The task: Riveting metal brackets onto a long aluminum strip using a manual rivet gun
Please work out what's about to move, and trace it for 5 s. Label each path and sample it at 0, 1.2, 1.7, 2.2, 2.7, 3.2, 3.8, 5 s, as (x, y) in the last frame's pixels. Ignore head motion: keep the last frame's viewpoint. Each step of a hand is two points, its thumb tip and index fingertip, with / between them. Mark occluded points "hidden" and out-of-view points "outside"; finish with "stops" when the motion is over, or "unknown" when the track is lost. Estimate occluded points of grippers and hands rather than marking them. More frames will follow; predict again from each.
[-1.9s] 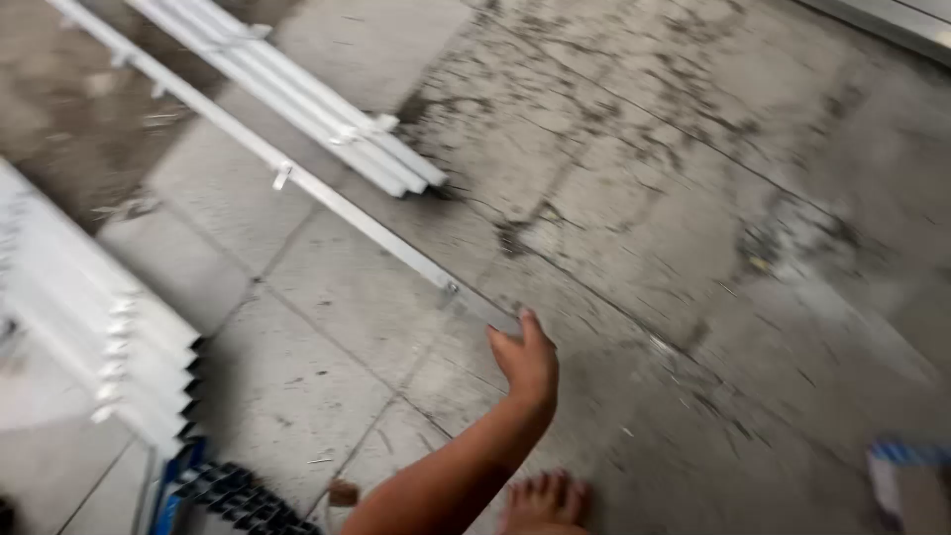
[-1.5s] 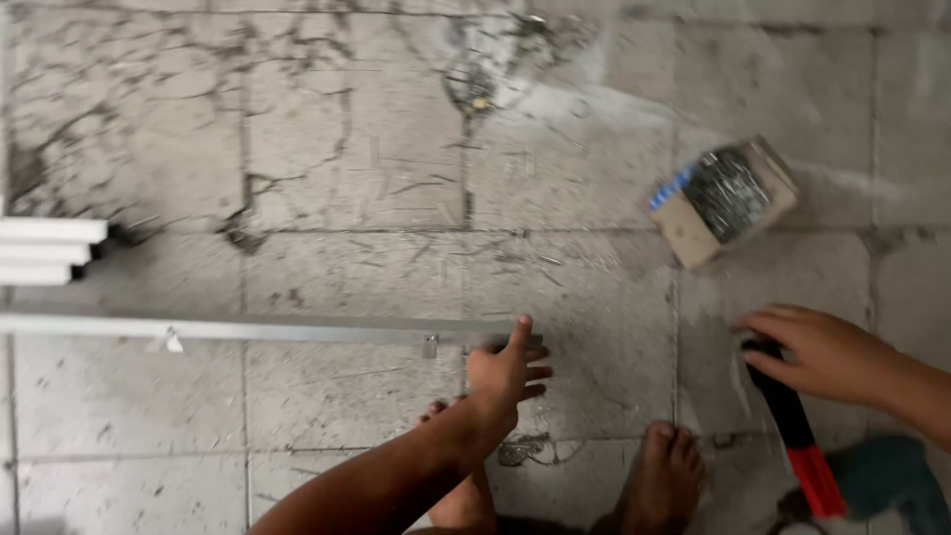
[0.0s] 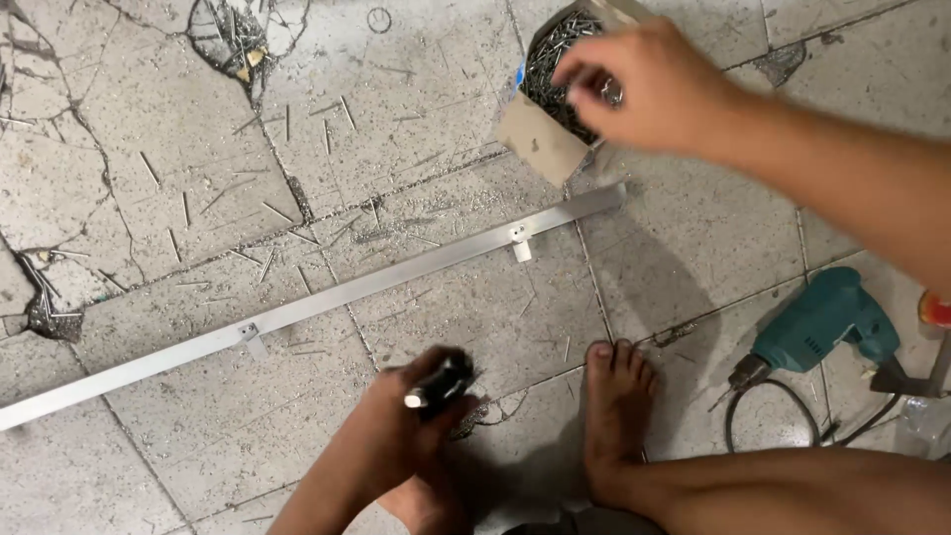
black rivet gun with red handles: (438, 386) (503, 371) (503, 347) (412, 371) (446, 366) (523, 355) (535, 271) (605, 256)
silver blind rivet: hidden (604, 41) (526, 355) (522, 357) (519, 358) (516, 359) (498, 290) hidden
left hand: (476, 398)/(469, 369) (518, 391)/(509, 330) (524, 371)/(506, 344) (449, 388)/(438, 342) (492, 379)/(484, 327) (535, 377)/(526, 338) (571, 302)/(548, 252) (481, 289)/(484, 225)
right hand: (580, 112)/(556, 91) (603, 69)/(600, 50) (538, 356)/(523, 343) (674, 252)/(670, 241) (665, 289)/(656, 270) (535, 348)/(520, 345) (554, 405)/(513, 237) (633, 313)/(652, 310)

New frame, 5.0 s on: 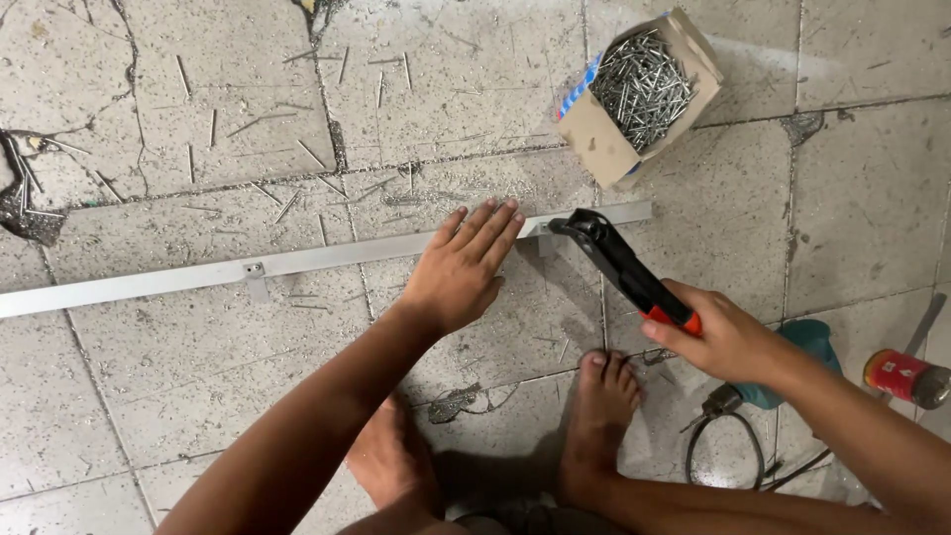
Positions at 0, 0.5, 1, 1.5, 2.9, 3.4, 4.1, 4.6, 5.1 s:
black rivet gun with red handles: (627, 270) (633, 256) (624, 239) (620, 240) (571, 222) (561, 232) (562, 235) (562, 234) (580, 234)
left hand: (501, 280)/(522, 218) (500, 273)/(519, 219) (504, 284)/(519, 220) (516, 298)/(533, 227) (507, 304)/(526, 219) (533, 290)/(536, 202) (559, 267)/(568, 188) (555, 259)/(552, 190) (552, 241)/(534, 221)
right hand: (646, 328)/(662, 329) (663, 298)/(671, 276) (675, 257)/(689, 282) (655, 262)/(651, 265) (592, 256)/(584, 212) (592, 260)/(568, 216) (614, 253)/(577, 209) (618, 249)/(580, 217) (619, 257)/(590, 220)

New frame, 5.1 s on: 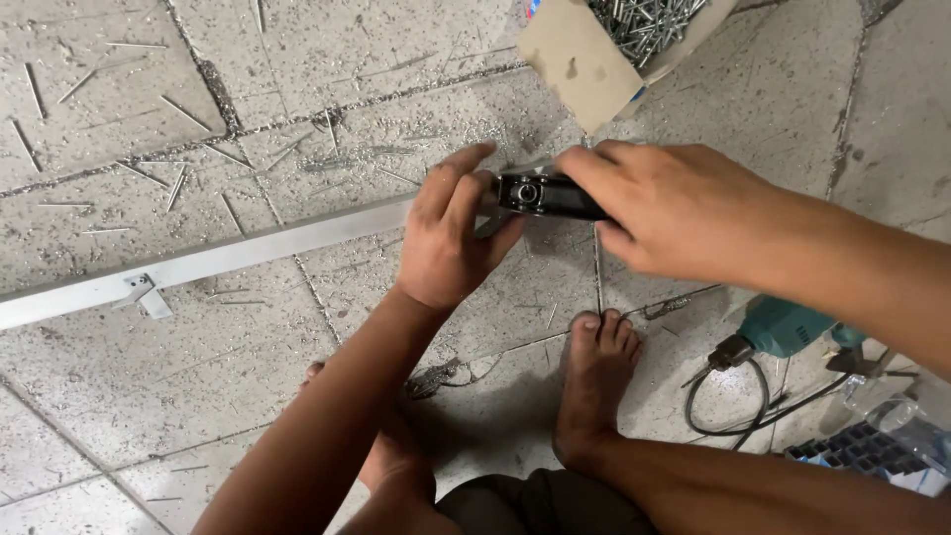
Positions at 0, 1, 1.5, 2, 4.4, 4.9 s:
long aluminum strip with brackets: (275, 244) (275, 244) (275, 244) (275, 244) outside (193, 255)
black rivet gun with red handles: (557, 198) (553, 199) (547, 209) (533, 216) (619, 126) (583, 268)
left hand: (521, 208)/(494, 185) (516, 204)/(488, 199) (512, 222)/(498, 193) (537, 265)/(487, 163) (481, 239)/(439, 130) (511, 266)/(507, 245)
right hand: (608, 226)/(571, 176) (595, 242)/(581, 207) (576, 244)/(565, 187) (581, 248)/(566, 207) (683, 198)/(690, 174) (692, 329)/(694, 312)

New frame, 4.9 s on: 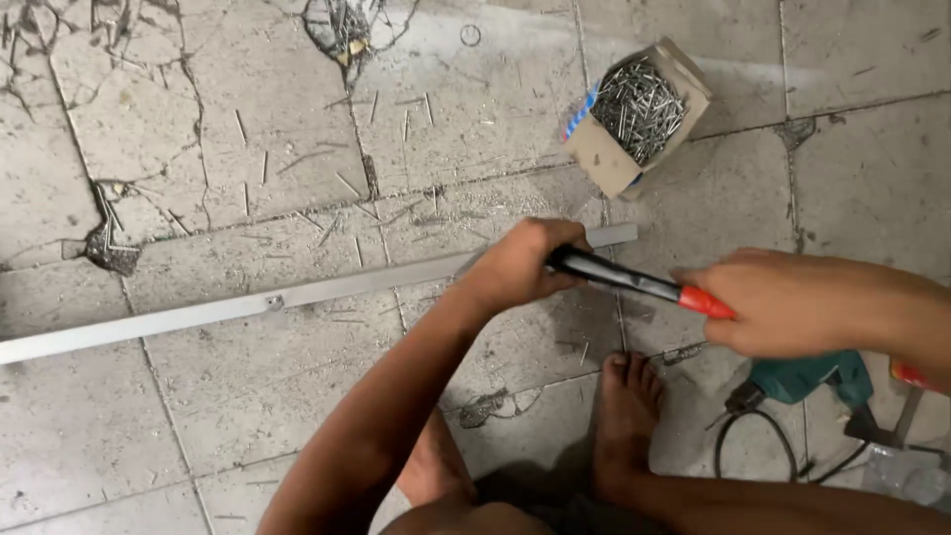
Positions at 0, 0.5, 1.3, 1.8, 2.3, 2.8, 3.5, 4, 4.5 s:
long aluminum strip with brackets: (334, 288) (338, 288) (338, 288) (338, 288) (345, 277) (345, 280) (352, 302) stops
black rivet gun with red handles: (632, 279) (609, 258) (553, 220) (542, 346) (527, 314) (514, 285) (574, 377) (591, 367) (622, 282)
silver blind rivet: hidden hidden hidden hidden hidden hidden (632, 225) (630, 302) (585, 226)
left hand: (582, 278)/(581, 260) (531, 296)/(525, 211) (568, 236)/(549, 221) (542, 360)/(546, 319) (527, 343)/(517, 296) (511, 312)/(515, 274) (556, 372)/(547, 360) (573, 349)/(573, 349) (604, 311)/(582, 287)
right hand: (713, 321)/(712, 312) (653, 293)/(670, 289) (658, 279)/(710, 305) (638, 148)/(625, 139) (644, 152)/(642, 150) (649, 146)/(645, 149) (639, 234)/(630, 236) (627, 315)/(612, 292) (605, 382)/(605, 316)

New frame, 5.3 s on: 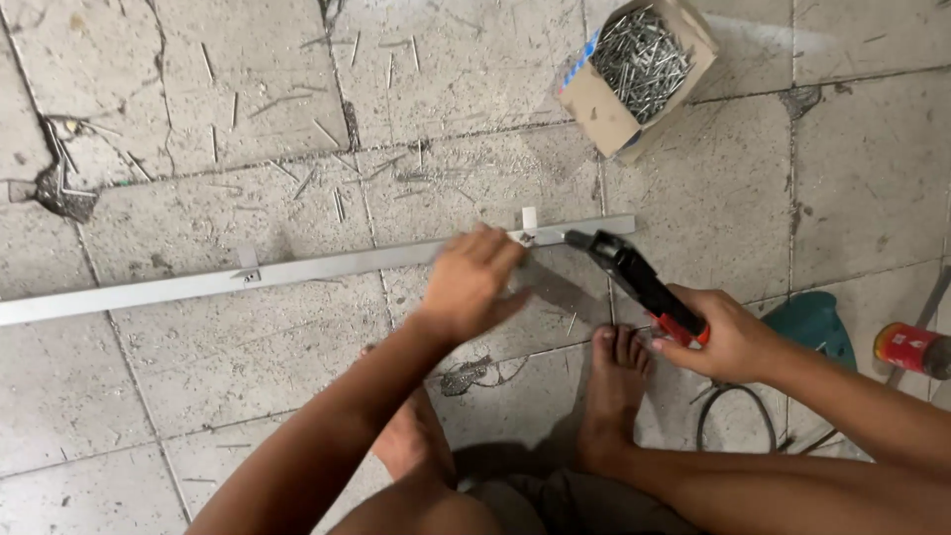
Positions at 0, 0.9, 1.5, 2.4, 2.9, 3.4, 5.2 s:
long aluminum strip with brackets: (319, 267) (322, 270) (325, 267) (332, 275) (332, 274) (268, 281) (268, 281)
black rivet gun with red handles: (639, 282) (593, 271) (609, 274) (626, 278) (598, 277) (579, 189) (527, 328)
left hand: (532, 298)/(520, 261) (519, 273)/(511, 229) (580, 285)/(589, 255) (588, 291)/(595, 260) (544, 279)/(521, 208) (611, 145)/(597, 137) (520, 363)/(495, 324)
right hand: (652, 348)/(658, 326) (632, 327)/(644, 305) (641, 297)/(640, 274) (664, 326)/(657, 282) (642, 297)/(655, 287) (611, 264)/(642, 286) (585, 155)/(569, 154)

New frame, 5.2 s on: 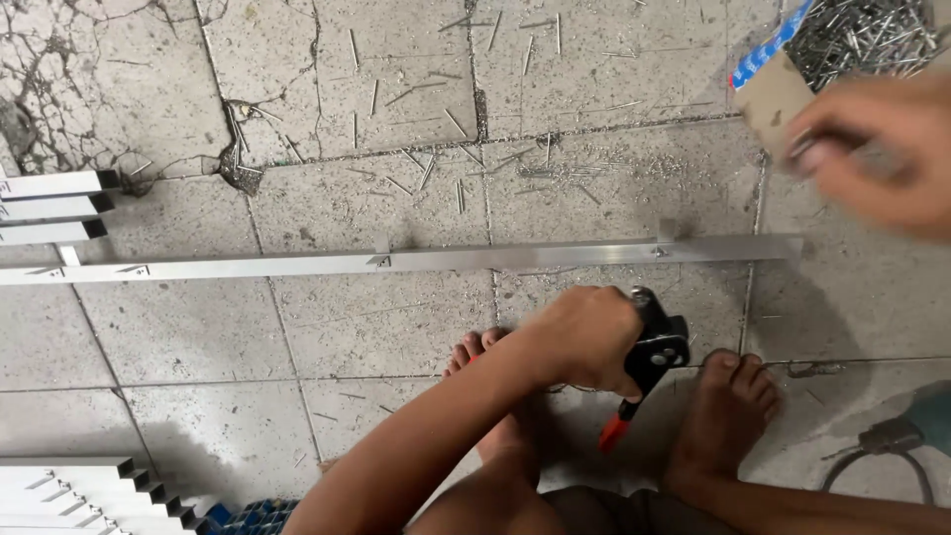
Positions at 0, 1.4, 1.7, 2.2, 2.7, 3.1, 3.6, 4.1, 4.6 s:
long aluminum strip with brackets: (401, 262) (401, 262) (391, 257) (509, 261) stops
black rivet gun with red handles: (646, 361) (702, 279) (708, 300) (668, 330) (682, 318) (679, 318) (673, 308) (661, 308) (675, 300)
silver blind rivet: (799, 146) (579, 220) (584, 240) (591, 269) (590, 262) (592, 262) hidden hidden hidden
left hand: (633, 398)/(610, 348) (527, 333)/(502, 277) (371, 280)/(363, 262) (569, 272)/(564, 261) (568, 269)/(562, 258) (570, 263)/(565, 250) (645, 318)/(665, 294) (629, 289)/(700, 294) (638, 272)/(705, 293)
right hand: (771, 198)/(746, 192) (705, 378)/(698, 341) (736, 373)/(722, 318) (709, 373)/(723, 308) (725, 362)/(733, 307) (730, 358)/(727, 309) (718, 348)/(717, 314) (704, 353)/(710, 317) (716, 372)/(732, 341)

